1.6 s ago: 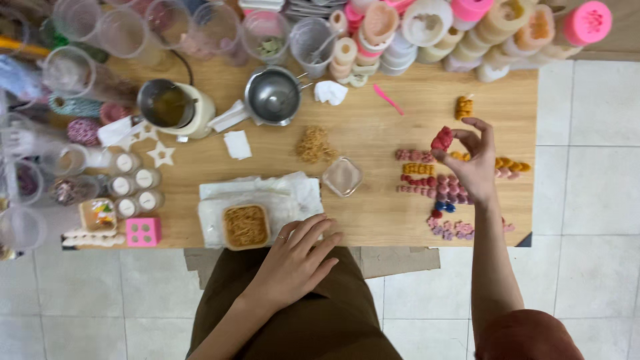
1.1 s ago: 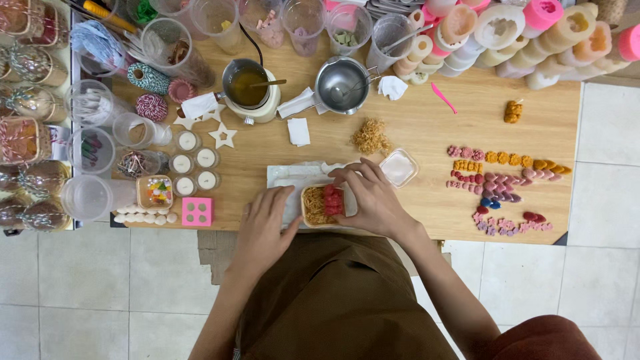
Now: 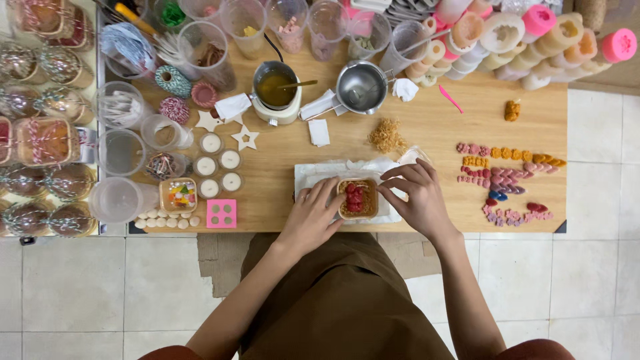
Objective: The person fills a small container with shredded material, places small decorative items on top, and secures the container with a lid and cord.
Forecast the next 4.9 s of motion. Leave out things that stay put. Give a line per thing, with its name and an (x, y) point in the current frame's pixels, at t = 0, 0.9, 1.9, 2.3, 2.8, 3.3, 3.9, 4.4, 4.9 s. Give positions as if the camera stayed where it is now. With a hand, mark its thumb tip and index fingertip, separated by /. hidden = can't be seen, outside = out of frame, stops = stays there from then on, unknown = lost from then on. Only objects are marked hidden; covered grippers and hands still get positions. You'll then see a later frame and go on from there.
pink ribbon bow: hidden hidden hidden hidden hidden hidden outside outside (287, 138)
pink ribbon bow: hidden hidden hidden hidden hidden hidden outside outside (288, 144)
left hand: (342, 221)/(341, 196) (126, 106)/(116, 97) outside outside outside outside outside outside (289, 138)/(292, 135)
right hand: (381, 190)/(384, 188) (303, 170)/(296, 158) (326, 148)/(320, 142) (330, 147)/(325, 142) (344, 159)/(339, 155) (335, 148)/(330, 144) (335, 152)/(331, 146) (323, 163)/(318, 154) (337, 184)/(336, 176)

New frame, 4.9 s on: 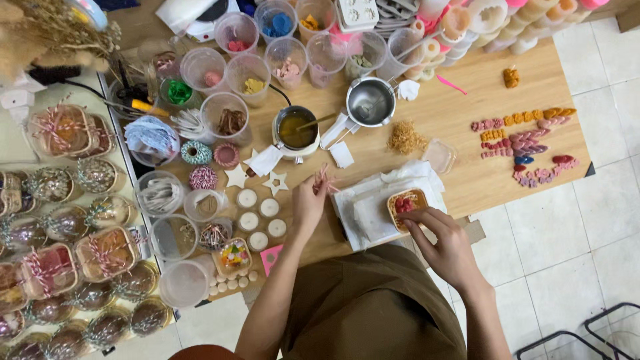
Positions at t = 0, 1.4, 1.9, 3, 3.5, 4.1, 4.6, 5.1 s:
pink ribbon bow: (324, 180) (430, 228) (414, 213) (415, 210) (417, 210) (410, 212) stops
left hand: (327, 180)/(328, 175) (421, 236)/(424, 224) (410, 228)/(409, 220) (411, 234)/(408, 232) (407, 232)/(406, 229) (382, 238)/(378, 232) (193, 230)/(188, 225) (197, 208)/(197, 206)
right hand: (408, 224)/(403, 217) (469, 235)/(463, 225) (440, 217)/(433, 213) (449, 214)/(450, 208) (448, 213)/(451, 210) (428, 230)/(427, 226) (352, 255)/(349, 251) (346, 256)/(343, 250)

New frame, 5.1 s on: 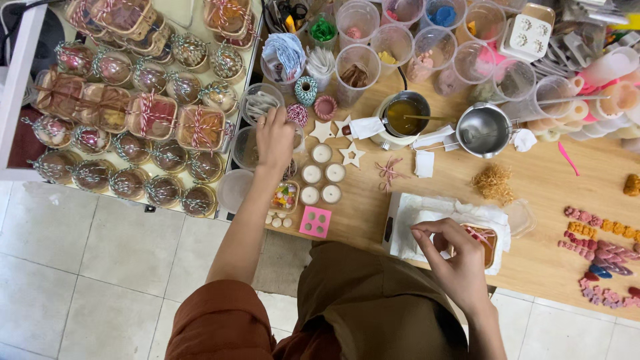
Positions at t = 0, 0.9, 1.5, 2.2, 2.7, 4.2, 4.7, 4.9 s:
clear plastic lid: (517, 217) (517, 217) (517, 217) (517, 217) (519, 215) (543, 258) (488, 257) (465, 247)
pink ribbon bow: (478, 236) (478, 236) (478, 236) (478, 236) (478, 236) (505, 247) (492, 244) (492, 244)
round brown paper tag: hidden (489, 261) (461, 253) stops
left hand: (292, 130)/(294, 127) (472, 257)/(499, 252) (467, 264)/(469, 252) (472, 265)/(480, 252) (475, 270)/(491, 229) (506, 255)/(500, 244) (471, 253)/(466, 236) (457, 248)/(459, 234)
right hand: (418, 236)/(417, 230) (530, 273)/(527, 270) (489, 265)/(492, 262) (490, 265)/(497, 263) (546, 240)/(577, 222) (594, 295)/(618, 273) (517, 301)/(551, 249) (509, 293)/(522, 242)

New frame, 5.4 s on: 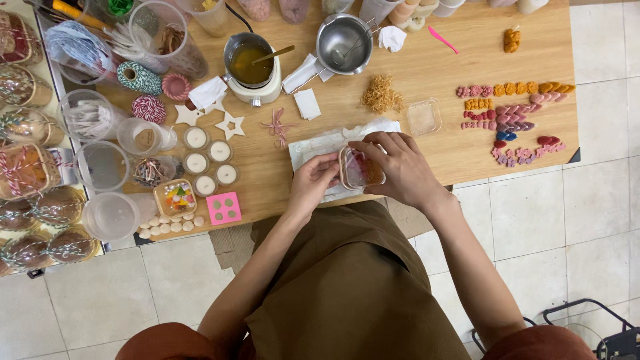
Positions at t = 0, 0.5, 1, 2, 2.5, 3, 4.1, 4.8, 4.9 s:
brown cord: (170, 40) (170, 40) (170, 40) (170, 40) (170, 40) (154, 35) outside outside outside
left hand: (336, 166)/(340, 157) (340, 180)/(337, 165) (345, 187)/(335, 171) (359, 200)/(350, 144) (270, 173)/(252, 137) (182, 148)/(164, 124) (157, 25)/(164, 24) (155, 8)/(163, 9) (155, 7)/(161, 7)
right hand: (368, 191)/(351, 142) (367, 191)/(351, 142) (366, 190)/(350, 140) (391, 189)/(389, 163) (358, 107)/(360, 92) (157, 32)/(149, 34) outside outside outside

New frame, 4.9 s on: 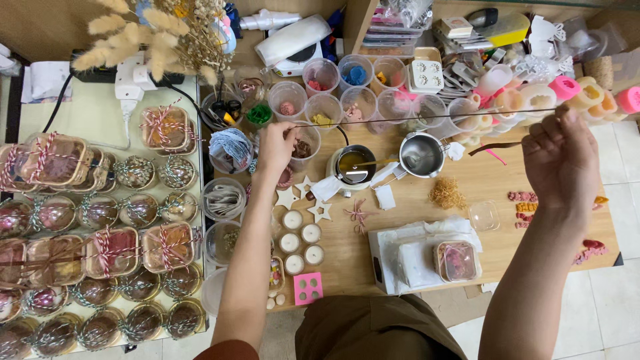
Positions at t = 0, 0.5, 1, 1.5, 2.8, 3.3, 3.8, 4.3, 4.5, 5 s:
brown cord: (425, 117) (495, 147) (373, 148) (430, 206) (530, 225) (527, 203) (528, 205) (529, 205) (545, 201) (510, 222)
left hand: (298, 128)/(299, 127) (298, 123)/(301, 124) (373, 154)/(374, 151) (397, 245)/(399, 244) (507, 249)/(505, 246) (517, 252)/(515, 243) (519, 260)/(516, 242) (522, 254)/(516, 249) (499, 264)/(499, 258) (380, 265)/(379, 263)
right hand: (567, 119)/(561, 128) (569, 152)/(564, 155) (387, 153)/(386, 140) (482, 179)/(477, 179) (580, 227)/(578, 212) (575, 214)/(575, 204) (582, 213)/(584, 206) (584, 213)/(585, 207) (609, 211)/(599, 203) (612, 206)/(601, 196)

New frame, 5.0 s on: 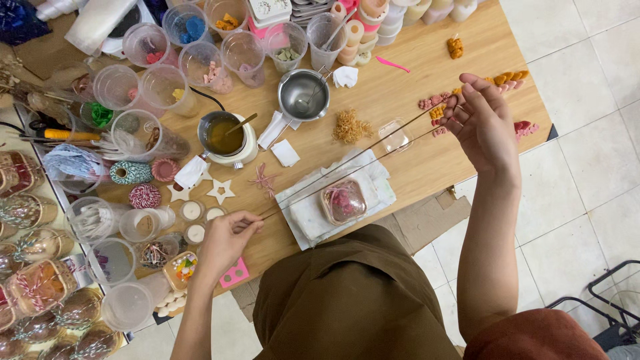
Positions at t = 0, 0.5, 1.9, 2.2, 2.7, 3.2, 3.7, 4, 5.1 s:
red molded wax figure: (342, 202) (342, 202) (342, 202) (345, 201) (345, 204) (352, 224) (350, 222) (356, 219) (337, 174)
small square container of shredded paper: (343, 202) (343, 202) (343, 202) (344, 201) (346, 204) (348, 220) (345, 219) (351, 218) (330, 175)
clear plastic lid: (343, 201) (343, 201) (343, 201) (344, 201) (346, 203) (349, 219) (346, 218) (352, 217) (330, 173)
pink ribbon bow: hidden hidden hidden hidden hidden (336, 207) (334, 206) (338, 203) (310, 170)
brown cord: (385, 138) (353, 167) (321, 240) (355, 197) (355, 198) (371, 197) (369, 189) (362, 188) (320, 216)
left hand: (260, 223)/(262, 221) (253, 249)/(254, 240) (347, 196)/(329, 171) (343, 206)/(336, 180) (345, 210)/(337, 182) (343, 225)/(342, 200) (343, 224)/(342, 203) (347, 223)/(346, 199) (328, 182)/(320, 162)
right hand: (467, 88)/(461, 78) (405, 165)/(394, 142) (368, 192)/(365, 178) (365, 196)/(365, 179) (361, 202)/(359, 180) (383, 189)/(378, 173) (378, 178)/(370, 165) (359, 167)/(350, 159) (331, 197)/(324, 182)

